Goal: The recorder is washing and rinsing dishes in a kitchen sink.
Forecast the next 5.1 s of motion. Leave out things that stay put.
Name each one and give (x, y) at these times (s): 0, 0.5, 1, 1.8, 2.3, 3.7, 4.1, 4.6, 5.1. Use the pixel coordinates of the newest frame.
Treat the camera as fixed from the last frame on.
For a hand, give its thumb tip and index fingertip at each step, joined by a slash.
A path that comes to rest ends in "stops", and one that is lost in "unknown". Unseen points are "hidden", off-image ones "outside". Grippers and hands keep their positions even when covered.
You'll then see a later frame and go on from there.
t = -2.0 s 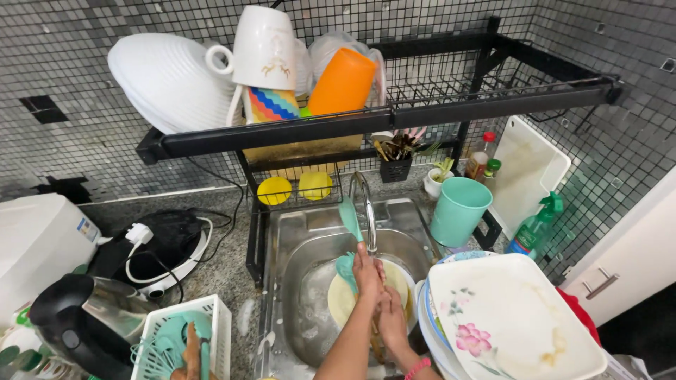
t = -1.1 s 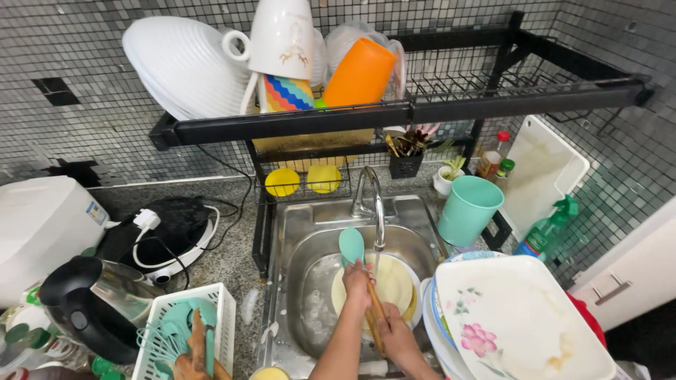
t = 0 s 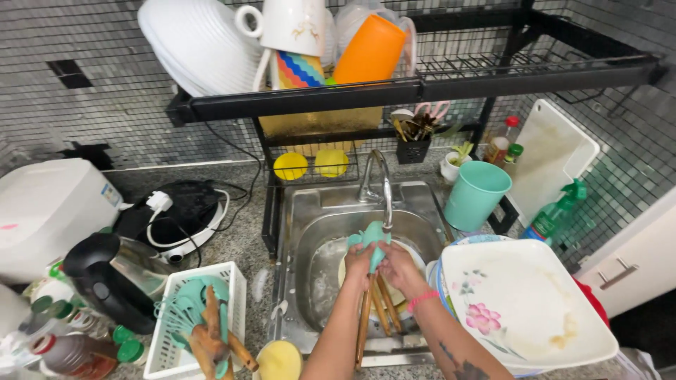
teal solid spoon with wooden handle: (370, 283) (374, 287) (384, 277) (368, 278) (371, 257) (400, 231) (383, 244) (372, 274) (379, 260)
left hand: (373, 241)/(368, 244) (373, 246)/(378, 251) (375, 233)/(385, 238) (369, 249)/(361, 250) (375, 236)/(379, 235) (385, 248)/(384, 243) (380, 252)/(383, 248) (370, 282)/(366, 281) (375, 271)/(372, 268)
right hand: (383, 239)/(377, 242) (384, 235)/(384, 235) (379, 229)/(387, 230) (371, 235)/(370, 237) (381, 229)/(381, 220) (419, 215)/(422, 213) (392, 229)/(395, 232) (380, 243)/(376, 240) (389, 230)/(390, 232)

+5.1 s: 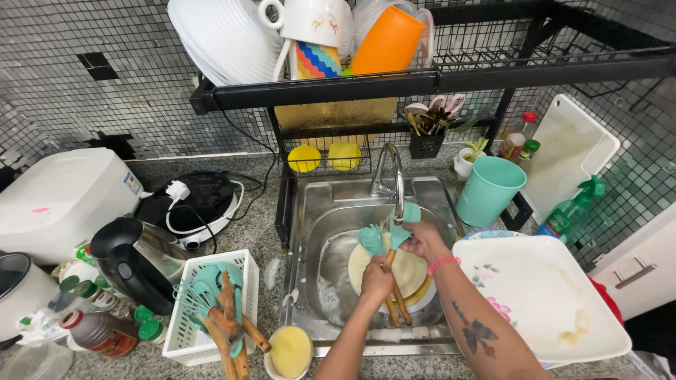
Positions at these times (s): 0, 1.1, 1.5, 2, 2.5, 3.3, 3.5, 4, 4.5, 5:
teal solid spoon with wooden handle: (392, 253) (454, 198) (520, 155) (536, 163) (531, 163) (525, 149) (515, 152) stops
teal pasta server with wooden handle: (393, 279) (393, 279) (393, 279) (393, 279) (393, 279) (393, 279) (393, 279) (383, 254) (372, 258) (383, 248)
left hand: (388, 265)/(385, 262) (458, 208)/(452, 199) (509, 168)/(502, 134) (527, 177)/(530, 129) (510, 201)/(525, 165) (490, 214)/(494, 176) (467, 222)/(463, 188) (400, 277)/(383, 260) (383, 273)/(365, 266) (385, 273)/(375, 259)
right hand: (402, 224)/(403, 227) (475, 185)/(475, 175) (556, 152)/(561, 139) (550, 158)/(554, 148) (547, 156)/(558, 153) (505, 173)/(513, 158) (470, 186)/(469, 175) (381, 250)/(378, 250) (383, 255)/(381, 255) (386, 232)/(384, 230)

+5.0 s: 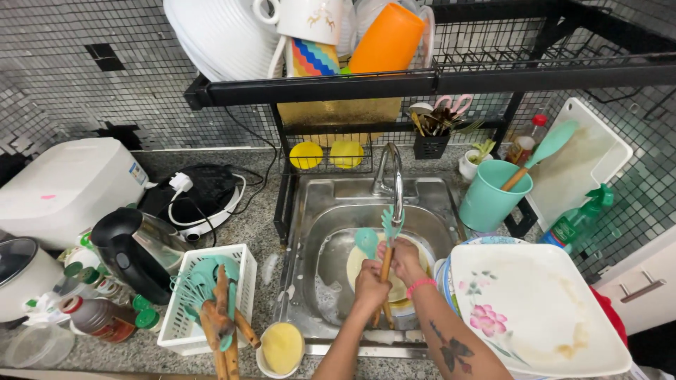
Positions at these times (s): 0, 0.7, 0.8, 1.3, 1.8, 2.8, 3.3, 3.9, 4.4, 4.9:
teal pasta server with wooden handle: (388, 256) (392, 267) (391, 267) (389, 264) (395, 257) (388, 256) (351, 250) (423, 226) (456, 212) (527, 170)
left hand: (388, 282)/(378, 267) (392, 231)/(387, 242) (391, 231)/(386, 243) (395, 235)/(395, 239) (404, 222)/(404, 229) (391, 258)/(384, 265) (356, 251)/(352, 248) (423, 235)/(422, 228) (461, 219)/(458, 214) (526, 191)/(525, 160)
right hand: (392, 238)/(390, 236) (396, 240)/(397, 249) (397, 237)/(403, 245) (399, 225)/(403, 224) (405, 217)/(405, 213) (402, 238)/(401, 238) (394, 244)/(389, 245) (447, 211)/(450, 201) (483, 192)/(488, 182) (574, 144)/(583, 132)

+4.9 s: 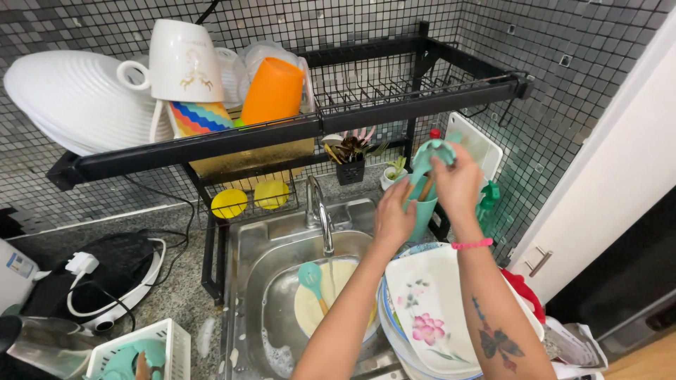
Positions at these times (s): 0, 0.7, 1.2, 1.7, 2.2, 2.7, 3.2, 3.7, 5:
teal pasta server with wooden handle: (415, 182) (435, 179) (439, 177) (426, 176) stops
teal slotted spoon with wooden handle: (321, 301) (321, 301) (321, 301) (321, 301) (334, 295) (320, 272) (332, 295) (338, 300) (344, 263)
left hand: (413, 201)/(406, 176) (429, 211)/(428, 176) (422, 218)/(421, 186) (366, 280)/(358, 260) (341, 298)/(341, 298) (327, 280)/(330, 276) (333, 309)/(329, 304) (329, 260)/(329, 264) (348, 241)/(352, 240)
right hand: (433, 159)/(437, 147) (447, 163)/(455, 150) (439, 183)/(454, 168) (355, 241)/(356, 243) (329, 273)/(328, 271) (334, 275)/(334, 274) (332, 266)/(329, 269) (334, 269)/(332, 276) (356, 231)/(357, 224)

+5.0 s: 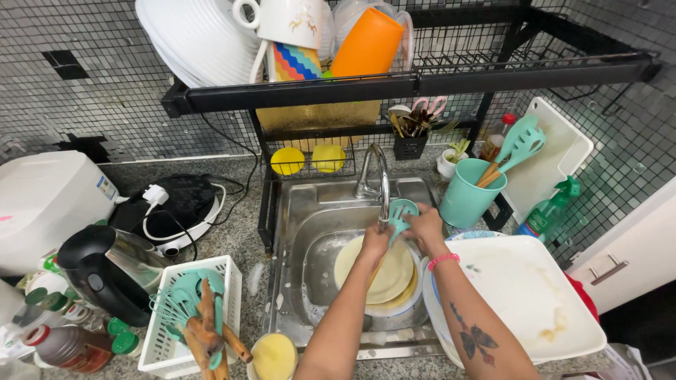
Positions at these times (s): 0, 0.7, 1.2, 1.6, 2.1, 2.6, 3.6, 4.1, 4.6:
teal slotted spoon with wooden handle: (387, 247) (402, 228) (413, 219) (478, 166) (501, 159) (496, 156) (498, 167) stops
cream round plate: (374, 270) (374, 270) (374, 270) (374, 270) (374, 270) (374, 270) (374, 270) (368, 261) (366, 257)
left hand: (393, 226)/(396, 225) (405, 234)/(403, 224) (413, 226)/(411, 216) (471, 188)/(468, 158) (496, 182)/(499, 144) (470, 202)/(478, 167) (378, 248)/(374, 240) (358, 281)/(346, 277) (353, 278)/(337, 279)
right hand: (404, 217)/(406, 209) (423, 196)/(422, 190) (434, 189)/(435, 182) (513, 136)/(514, 126) (539, 124)/(545, 114) (505, 149)/(521, 138) (379, 230)/(378, 226) (372, 228)/(370, 226) (373, 235)/(376, 231)

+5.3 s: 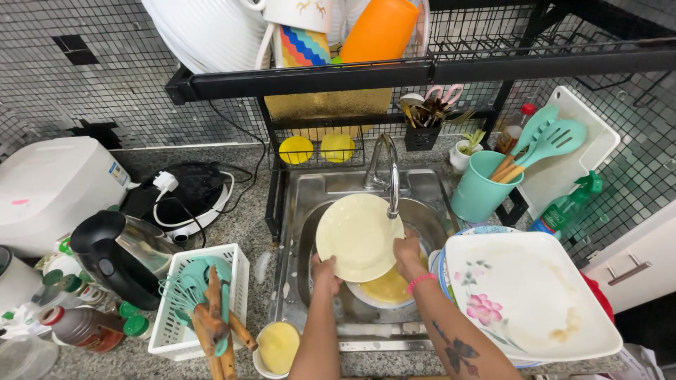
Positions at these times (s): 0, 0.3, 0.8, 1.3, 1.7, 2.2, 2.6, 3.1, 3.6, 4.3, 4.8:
cream round plate: (359, 237) (367, 246) (367, 248) (358, 242) (370, 246) (389, 246) (385, 248) (372, 251) (371, 259) (396, 261) (389, 260)
left hand: (334, 256)/(326, 250) (344, 262)/(342, 260) (384, 262)/(391, 248) (332, 243)/(331, 236) (336, 251)/(352, 245) (355, 254)/(361, 256) (349, 254)/(358, 252) (332, 255)/(343, 250) (328, 240)/(332, 242) (391, 224)/(384, 221) (372, 221)/(368, 227)
right hand: (395, 240)/(399, 229) (403, 242)/(401, 229) (395, 231)/(397, 226) (396, 237)/(400, 228) (402, 230)/(396, 221) (421, 230)/(417, 217) (418, 233)/(413, 218) (413, 239)/(407, 229) (405, 269)/(416, 262) (399, 291)/(394, 288) (406, 278)/(401, 274)

